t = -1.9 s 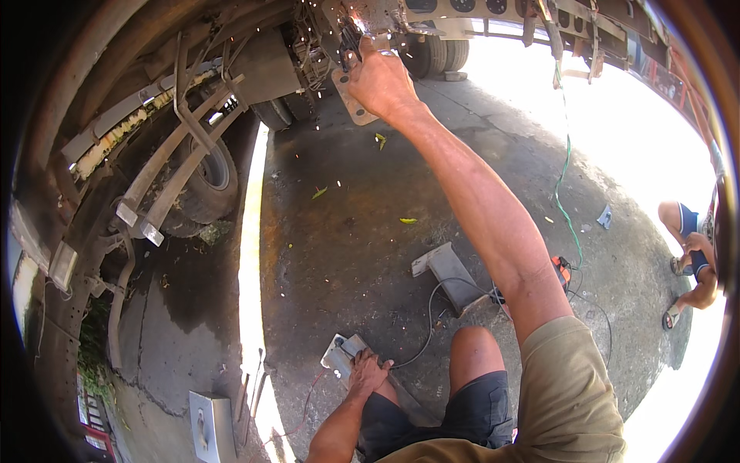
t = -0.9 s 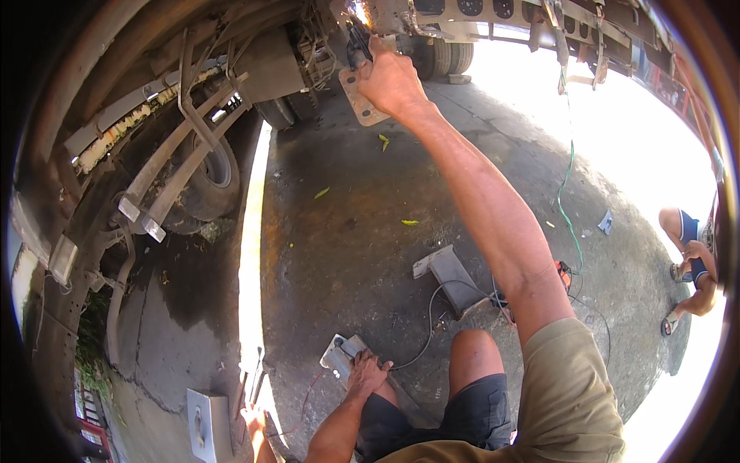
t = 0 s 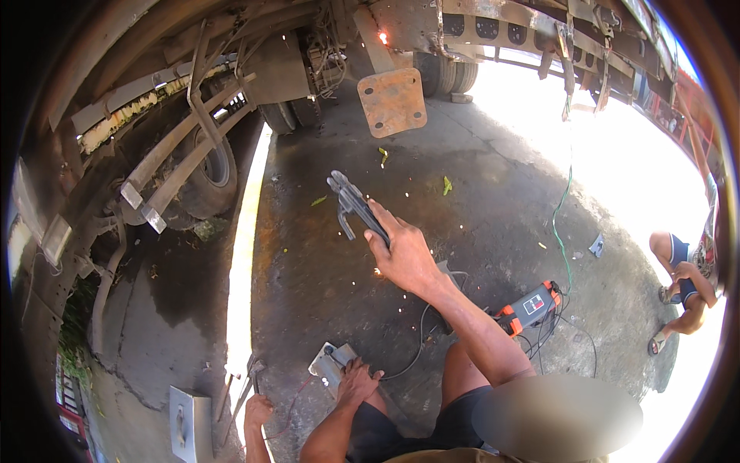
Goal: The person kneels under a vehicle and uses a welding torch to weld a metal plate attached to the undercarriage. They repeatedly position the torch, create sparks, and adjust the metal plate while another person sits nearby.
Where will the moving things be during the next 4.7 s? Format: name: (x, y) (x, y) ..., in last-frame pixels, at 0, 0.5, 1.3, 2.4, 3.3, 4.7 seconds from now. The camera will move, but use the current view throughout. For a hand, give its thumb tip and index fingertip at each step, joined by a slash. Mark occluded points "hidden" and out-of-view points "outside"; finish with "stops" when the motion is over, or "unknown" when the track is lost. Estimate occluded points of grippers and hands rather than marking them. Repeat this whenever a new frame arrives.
welding electrode holder: (356, 205) (409, 251) (477, 275) (389, 277) (419, 368) (416, 381)
left hand: (382, 373)/(367, 366) (383, 373)/(369, 364) (385, 369)/(372, 362) (387, 369)/(374, 363) (383, 366)/(372, 359) (390, 388)/(380, 377)
right hand: (371, 235)/(376, 200) (422, 285)/(431, 250) (482, 302)/(495, 283) (398, 294)/(403, 269) (434, 379)/(432, 359) (435, 384)/(433, 380)

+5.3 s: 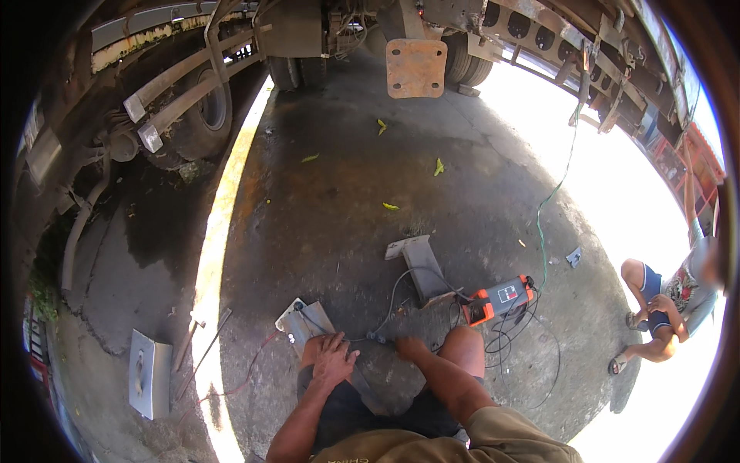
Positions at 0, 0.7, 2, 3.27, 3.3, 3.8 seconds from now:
welding electrode holder: (386, 341) (399, 346) (369, 311) (337, 253) stops
left hand: (356, 353)/(346, 342) (367, 350)/(357, 339) (355, 356)/(346, 344) (323, 278)/(324, 277) (323, 277)/(323, 276) (325, 263)/(326, 269)
right hand: (400, 350)/(397, 344) (426, 359)/(427, 349) (382, 330)/(389, 334) (346, 284)/(339, 282) (345, 285)/(338, 283) (335, 289)/(331, 286)

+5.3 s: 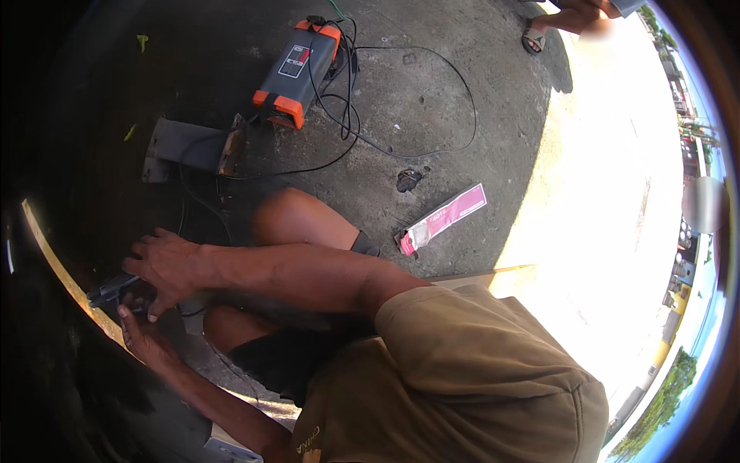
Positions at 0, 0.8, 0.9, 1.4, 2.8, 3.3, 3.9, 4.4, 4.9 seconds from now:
welding electrode holder: (117, 289) (139, 305) (142, 306) (145, 295) (162, 285) (163, 292) (163, 294) (163, 294) (163, 284)
pink box of welding rods: (443, 219) (448, 215) (451, 215) (425, 207) (411, 203) (422, 262) (396, 270) (379, 317) (379, 317)
left hand: (120, 307)/(130, 291) (142, 319)/(145, 310) (147, 319)/(148, 311) (151, 310)/(154, 302) (175, 299)/(177, 297) (170, 310)/(173, 308) (169, 313)/(170, 307) (177, 312)/(178, 308) (177, 299)/(178, 296)
right hand: (156, 317)/(133, 261) (409, 242)/(407, 228) (422, 233)/(424, 226) (442, 199)/(449, 188) (372, 208)/(355, 183) (401, 202)/(398, 165) (391, 216)/(397, 185) (376, 170)/(376, 167) (275, 182)/(274, 174)

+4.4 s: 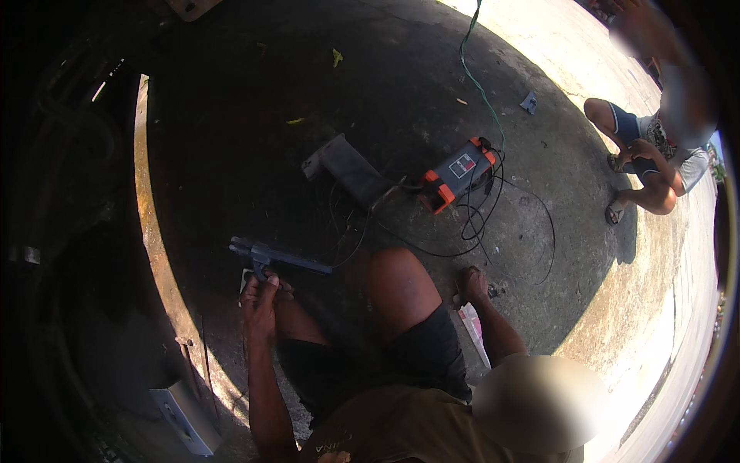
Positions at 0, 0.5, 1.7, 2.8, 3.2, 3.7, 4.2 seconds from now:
welding electrode holder: (272, 256) (279, 249) (300, 192) (272, 244) (273, 245) (266, 215) (272, 84)
grey welding rod: hidden hidden (164, 214) (143, 279) (140, 278) (112, 126) outside
left hand: (274, 277)/(275, 275) (282, 268)/(284, 267) (162, 239)/(185, 243) (142, 283)/(138, 260) (140, 279)/(135, 251) (116, 230)/(68, 199) (313, 301)/(282, 278)
right hand: (462, 277)/(463, 276) (421, 240)/(423, 235) (288, 258)/(317, 195) (297, 263)/(265, 219) (291, 269)/(263, 216) (255, 309)/(278, 161) (218, 142)/(301, 46)

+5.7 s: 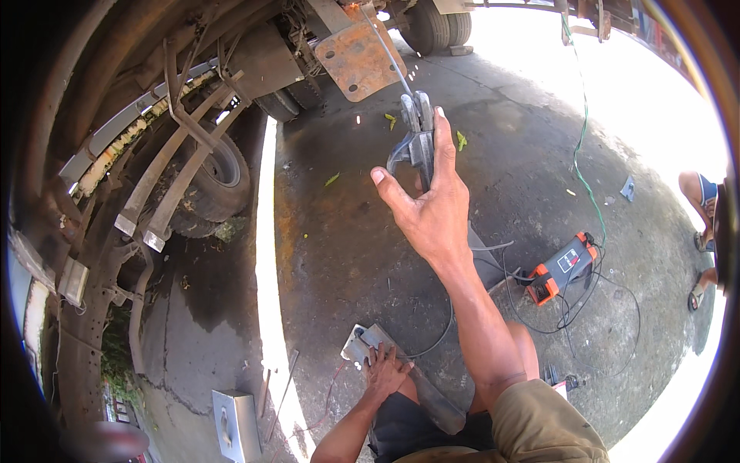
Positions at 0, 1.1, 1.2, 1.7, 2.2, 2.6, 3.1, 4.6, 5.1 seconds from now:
welding electrode holder: (420, 137) (394, 126) (389, 128) (390, 126) (388, 125) (387, 124) (386, 123) stops
grey welding rod: (387, 52) (372, 50) (369, 52) stops
right hand: (379, 173)/(443, 110) (363, 167)/(416, 99) (361, 168)/(414, 100) (357, 172)/(410, 108) (356, 169)/(409, 104) (354, 167)/(408, 105) (352, 167)/(406, 105) stops

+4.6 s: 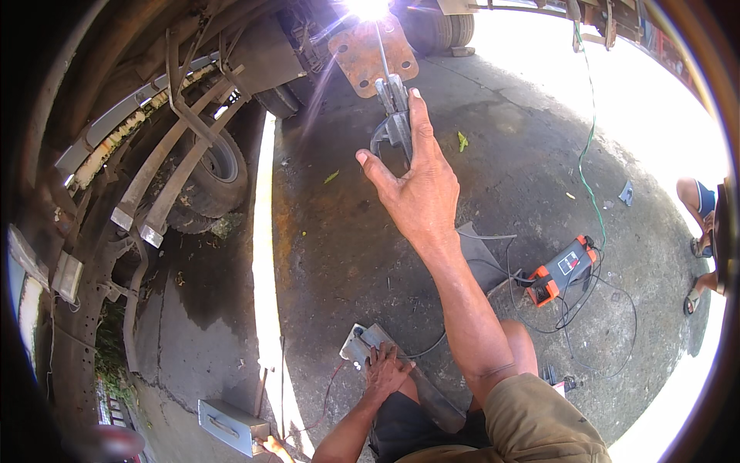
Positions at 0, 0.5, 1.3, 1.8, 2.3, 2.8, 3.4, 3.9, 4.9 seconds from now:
right hand: (363, 160)/(418, 99) (362, 160)/(417, 99) (363, 158)/(417, 96) (364, 155)/(418, 95) (366, 151)/(419, 86) stops

